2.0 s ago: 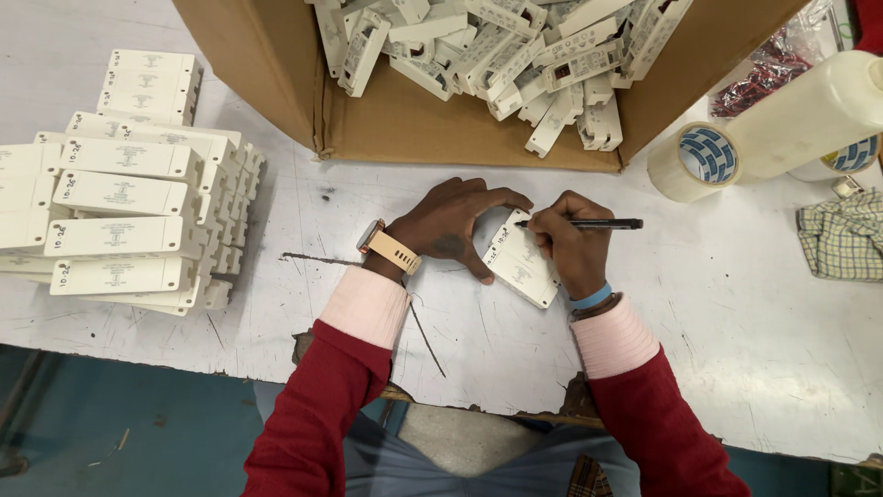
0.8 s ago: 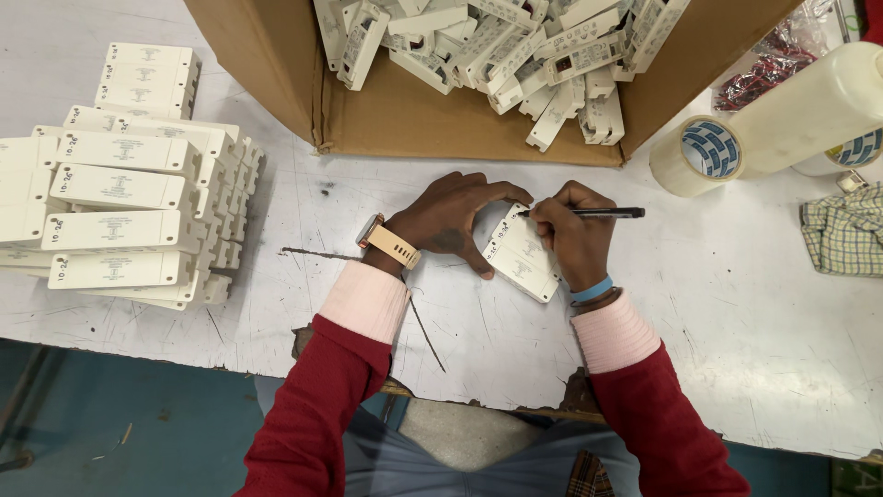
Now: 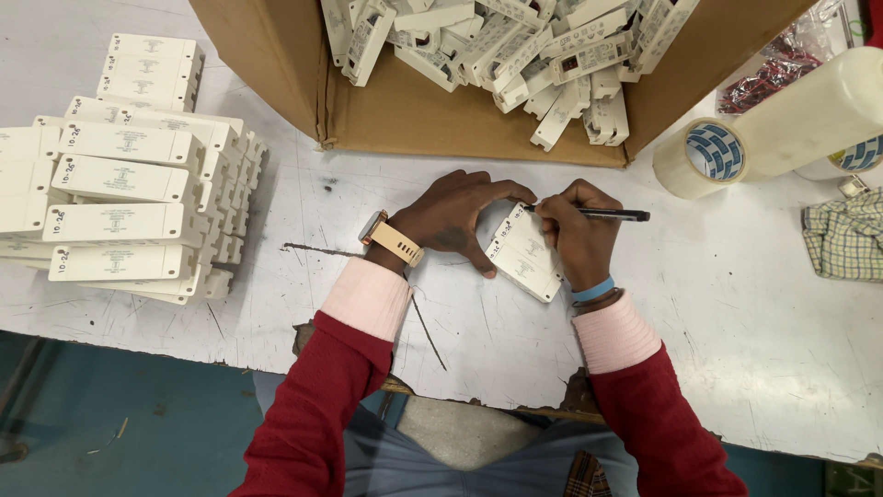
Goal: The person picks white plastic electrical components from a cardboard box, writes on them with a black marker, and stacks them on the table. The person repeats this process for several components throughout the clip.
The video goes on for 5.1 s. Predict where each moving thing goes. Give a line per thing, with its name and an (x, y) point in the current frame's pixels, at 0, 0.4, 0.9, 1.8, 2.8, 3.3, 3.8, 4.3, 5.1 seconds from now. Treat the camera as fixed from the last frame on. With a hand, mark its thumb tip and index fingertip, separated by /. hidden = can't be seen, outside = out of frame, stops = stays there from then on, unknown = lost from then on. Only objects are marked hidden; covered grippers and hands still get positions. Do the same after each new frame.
black marker: (589, 213) (590, 210) (631, 219) (609, 204) (622, 199) (615, 197) (566, 202) (620, 187) (604, 197)
bunch of white plastic components: (527, 251) (527, 251) (509, 242) outside stops
white plastic component: hidden hidden hidden hidden hidden (442, 152) (493, 196) (526, 199) (522, 201)
white plastic component: hidden hidden hidden hidden hidden (487, 155) (543, 207) (584, 184) (567, 208)
left hand: (488, 281)/(532, 200) (486, 279)/(530, 199) (479, 283)/(497, 181) outside (411, 40)/outside (461, 132)/(442, 92) (515, 175)/(485, 159) (537, 206)/(502, 149) (538, 211)/(501, 192)
right hand: (549, 199)/(552, 215) (551, 199)/(556, 213) (605, 171)/(610, 170) (584, 158)/(578, 168) (612, 151)/(579, 169) (603, 148)/(572, 167) (512, 209)/(530, 176) (591, 167)/(582, 159) (575, 180)/(588, 183)

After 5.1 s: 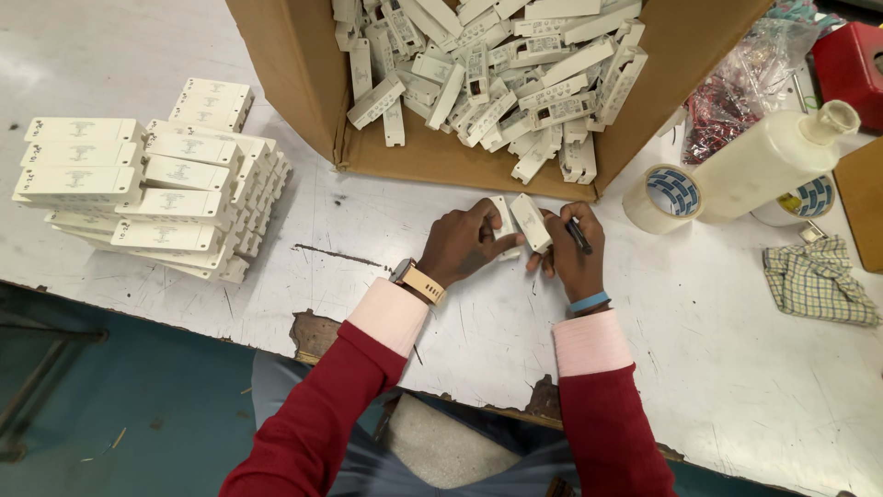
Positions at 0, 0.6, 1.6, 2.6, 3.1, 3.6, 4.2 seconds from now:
black marker: (577, 232) (537, 239) (536, 244) (484, 279) (556, 260) stops
white plastic component: (502, 226) (511, 215) (508, 233) (524, 249) (524, 249) (523, 237) (520, 240)
white plastic component: (530, 222) (533, 206) (529, 228) (537, 245) (537, 245) (535, 231) (525, 226)
white plastic component: hidden hidden (444, 205) (414, 250) (475, 294) (495, 291) (506, 275)
white plastic component: hidden hidden (460, 203) (460, 258) (505, 257) (501, 266) (513, 257)
left hand: (521, 243)/(491, 227) (475, 133)/(464, 134) (441, 197)/(438, 184) (419, 245)/(394, 214) (450, 307)/(447, 277) (475, 300)/(478, 224) (492, 290)/(494, 209)
right hand: (552, 217)/(563, 220) (495, 237)/(533, 206) (504, 244)/(536, 222) (457, 275)/(474, 251) (499, 253)/(525, 247) (509, 244)/(542, 229) (505, 255)/(539, 236)

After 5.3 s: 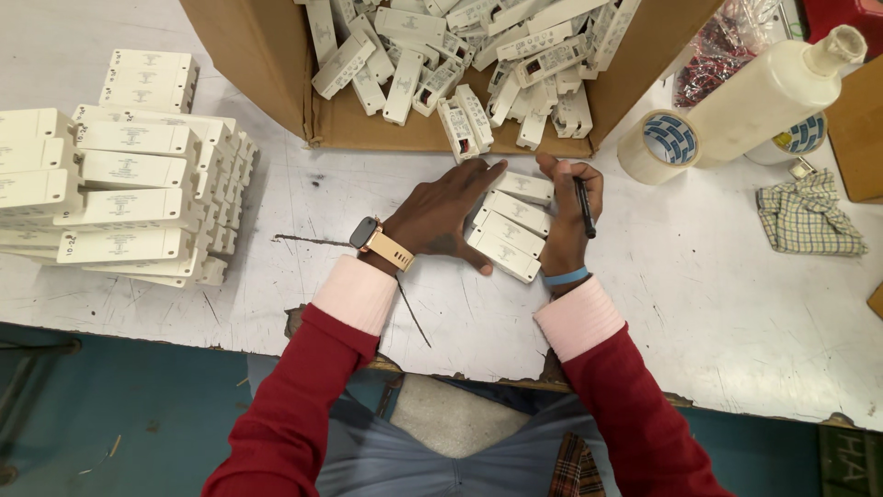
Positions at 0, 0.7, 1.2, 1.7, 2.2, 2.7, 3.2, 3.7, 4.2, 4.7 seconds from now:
black marker: (582, 203) (578, 197) (583, 205) (591, 202) (607, 213) (592, 230) (599, 199) (598, 206) (593, 222) (535, 235)
white plastic component: (524, 186) (520, 197) (521, 198) (523, 196) (528, 190) (525, 194) (529, 191) (528, 196) (522, 197) (508, 193)
white plastic component: (510, 235) (510, 235) (510, 235) (508, 234) (510, 231) (508, 233) (509, 231) (508, 235) (506, 232) (489, 230)
right hand: (565, 167)/(562, 168) (562, 157)/(549, 159) (574, 161)/(546, 165) (594, 161)/(560, 164) (614, 176)/(580, 175) (594, 182)/(566, 180) (605, 156)/(571, 153) (600, 162)/(569, 162) (594, 172)/(564, 171) (491, 242)/(485, 232)

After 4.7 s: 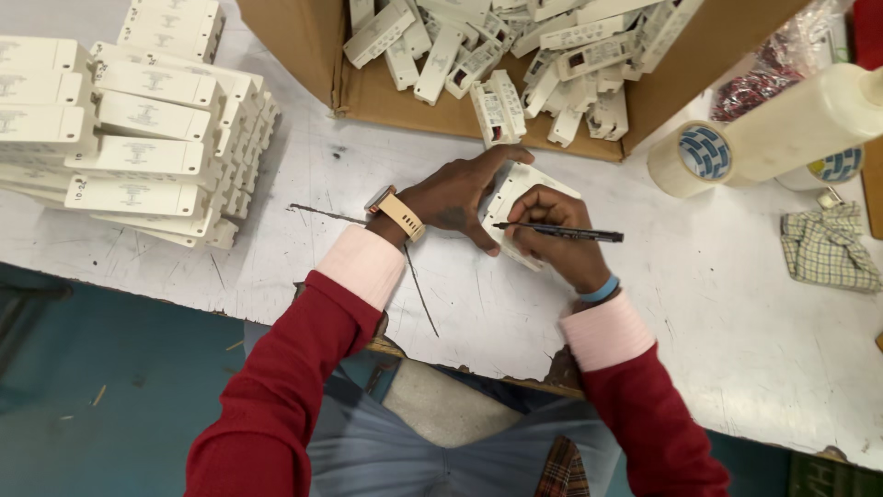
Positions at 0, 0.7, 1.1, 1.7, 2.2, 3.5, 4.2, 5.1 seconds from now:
black marker: (561, 231) (557, 224) (553, 228) (551, 226) (554, 224) (555, 219) (557, 218) (564, 212)
white plastic component: (533, 204) (522, 198) (518, 197) stops
right hand: (515, 232)/(510, 221) (515, 220)/(516, 226) (512, 218)/(514, 228) (509, 220)/(511, 228) (512, 220)/(514, 229) (513, 212)/(519, 223) (517, 211)/(520, 223) (526, 204)/(526, 214)

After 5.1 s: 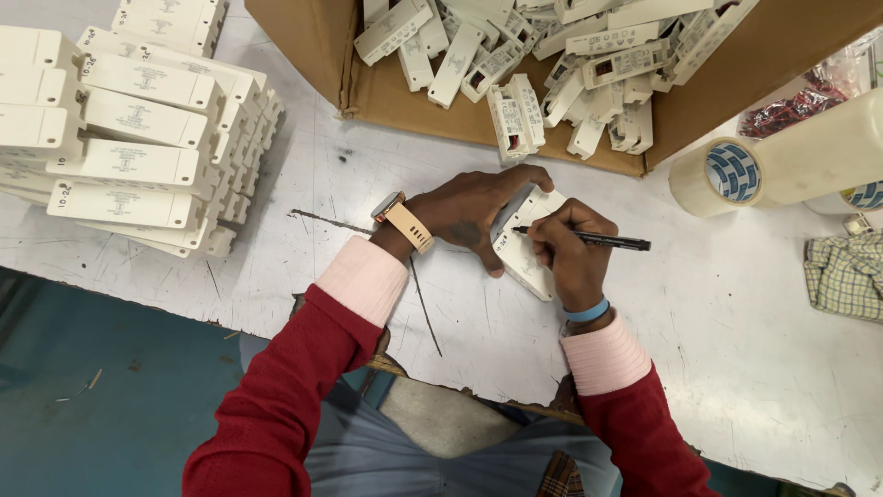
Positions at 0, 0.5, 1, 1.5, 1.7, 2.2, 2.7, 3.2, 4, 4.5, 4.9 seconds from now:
black marker: (585, 236) (580, 236) (585, 235) (585, 235) (584, 234) (583, 232) (588, 232) (586, 231) (605, 232) (600, 218) (595, 213)
white plastic component: (552, 202) (555, 199) (559, 198) (571, 203) (572, 201) (572, 200) (568, 199) (564, 198) (557, 192) stops
left hand: (491, 278)/(545, 189) (491, 278)/(544, 191) (492, 278)/(538, 206) (483, 276)/(541, 180) (487, 277)/(544, 182) (490, 275)/(546, 177) (488, 274)/(545, 179) (487, 275)/(546, 178) (486, 276)/(541, 185) (522, 188)/(521, 181) (521, 196)/(520, 196)
right hand: (545, 222)/(544, 234) (536, 222)/(542, 235) (546, 221)/(544, 232) (545, 222)/(544, 233) (541, 223)/(544, 235) (539, 222)/(545, 236) (543, 219)/(546, 232) (544, 217)/(546, 229) (562, 216)/(568, 230) (559, 202)/(561, 212) (554, 199)/(556, 213)

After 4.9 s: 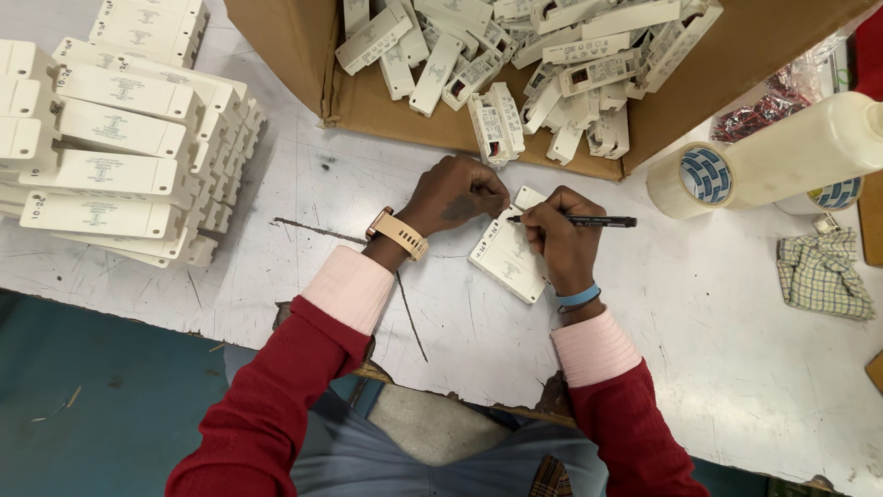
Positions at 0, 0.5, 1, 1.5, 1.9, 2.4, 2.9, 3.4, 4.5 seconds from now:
black marker: (574, 221) (572, 220) (572, 221) (573, 222) (573, 220) (576, 221) (575, 218) (577, 218) (602, 192)
left hand: (503, 205)/(502, 205) (505, 208)/(506, 201) (505, 209)/(505, 202) (505, 208)/(504, 202) (505, 208)/(504, 202) (504, 208)/(503, 204) (504, 209)/(502, 203) (504, 208)/(504, 204) (496, 196)/(514, 184)
right hand: (535, 208)/(537, 221) (532, 209)/(538, 223) (533, 210)/(537, 224) (535, 210)/(537, 223) (532, 210)/(538, 225) (536, 208)/(540, 221) (536, 205)/(541, 220) (538, 204)/(540, 219) (565, 178)/(568, 190)

